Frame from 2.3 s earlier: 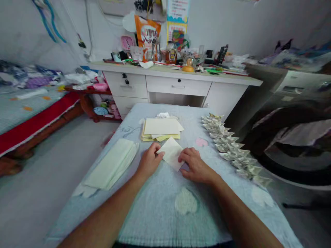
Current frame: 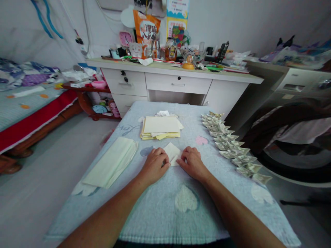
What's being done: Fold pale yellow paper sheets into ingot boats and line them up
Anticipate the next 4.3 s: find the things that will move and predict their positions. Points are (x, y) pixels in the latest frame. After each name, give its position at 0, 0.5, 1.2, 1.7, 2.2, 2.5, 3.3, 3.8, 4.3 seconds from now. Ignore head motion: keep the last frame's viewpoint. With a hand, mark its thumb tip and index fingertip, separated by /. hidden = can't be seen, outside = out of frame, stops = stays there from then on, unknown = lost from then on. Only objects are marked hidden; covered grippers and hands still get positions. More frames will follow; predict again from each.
left hand: (168, 164)/(168, 165) (167, 164)/(169, 163) (169, 165)/(168, 163) (163, 160)/(168, 163) (169, 163)/(168, 162) (169, 163)/(168, 163) (167, 163)/(169, 162) stops
right hand: (178, 160)/(182, 163) (178, 160)/(182, 163) (179, 160)/(182, 163) (179, 160)/(182, 163) (178, 159)/(182, 162) (179, 159)/(182, 162) (174, 163)/(181, 158) (171, 162)/(179, 155) (178, 163)/(183, 147)

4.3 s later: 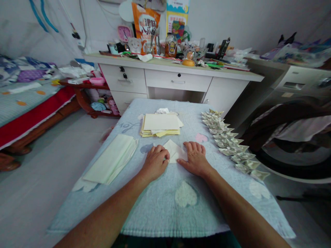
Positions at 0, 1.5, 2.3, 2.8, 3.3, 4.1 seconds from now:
pale yellow folded paper sheet: (173, 152) (177, 145) (173, 163) (173, 163) (174, 156) (173, 156)
left hand: (166, 161)/(169, 160) (169, 151)/(169, 152) (170, 156)/(170, 149) (168, 153)/(171, 151) (171, 154)/(168, 145) (166, 154)/(168, 147)
right hand: (178, 160)/(183, 145) (181, 149)/(180, 146) (178, 154)/(179, 146) (179, 152)/(178, 149) (173, 156)/(176, 151) (174, 156)/(174, 147)

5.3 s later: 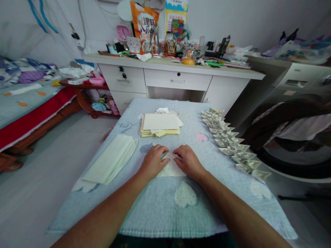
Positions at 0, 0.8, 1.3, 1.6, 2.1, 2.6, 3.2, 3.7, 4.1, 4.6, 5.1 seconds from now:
right hand: (176, 159)/(173, 156) (175, 163)/(171, 163) (174, 164)/(172, 166) (174, 165)/(173, 166) (174, 165)/(172, 166) (173, 165)/(173, 166) (174, 166)/(173, 167) (177, 168)/(171, 165) (178, 171)/(173, 167) (191, 184)/(188, 183) (177, 168)/(175, 164)

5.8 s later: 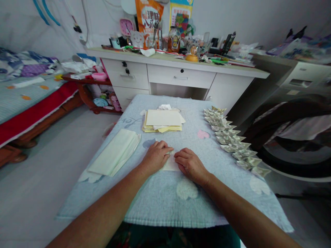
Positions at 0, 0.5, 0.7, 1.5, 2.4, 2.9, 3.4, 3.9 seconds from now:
left hand: (168, 155)/(174, 150) (169, 155)/(174, 150) (171, 154)/(174, 150) (171, 155)/(174, 152) (171, 156)/(174, 152) (170, 156)/(174, 151) (169, 156)/(172, 151) (167, 164)/(169, 155)
right hand: (177, 162)/(175, 166) (177, 162)/(175, 165) (177, 163)/(175, 166) (177, 162)/(174, 163) (191, 176)/(186, 178) (179, 159)/(172, 158) (177, 162)/(172, 158) (177, 162)/(172, 160)

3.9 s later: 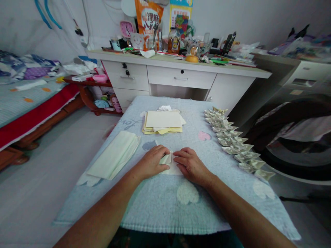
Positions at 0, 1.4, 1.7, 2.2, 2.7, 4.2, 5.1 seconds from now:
left hand: (167, 166)/(169, 157) (168, 162)/(169, 164) (168, 162)/(169, 164) (168, 162)/(170, 164) (167, 163)/(170, 164) (165, 161)/(165, 164) (163, 170)/(170, 164)
right hand: (178, 165)/(172, 162) (178, 166)/(171, 162) (179, 166)/(171, 161) (179, 166)/(171, 161) (180, 166)/(169, 158) (180, 166)/(170, 155) (180, 166)/(169, 154)

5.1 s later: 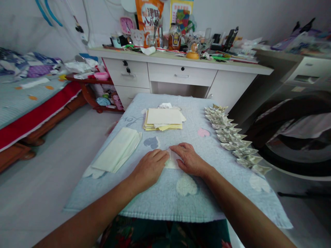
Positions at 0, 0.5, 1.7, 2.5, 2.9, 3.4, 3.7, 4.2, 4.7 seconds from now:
left hand: (164, 165)/(170, 159) (168, 167)/(173, 163) (169, 168)/(174, 162) (172, 166)/(175, 162) (171, 164)/(175, 161) (171, 165)/(175, 162) (171, 164)/(175, 161) (168, 161)/(171, 163) (166, 162)/(167, 162)
right hand: (179, 161)/(169, 149) (177, 162)/(170, 146) (178, 160)/(173, 161) (175, 173)/(176, 161) (175, 169)/(177, 162) (175, 166)/(177, 162) (176, 162)/(177, 162) (175, 173)/(177, 162) (176, 164)/(174, 162)

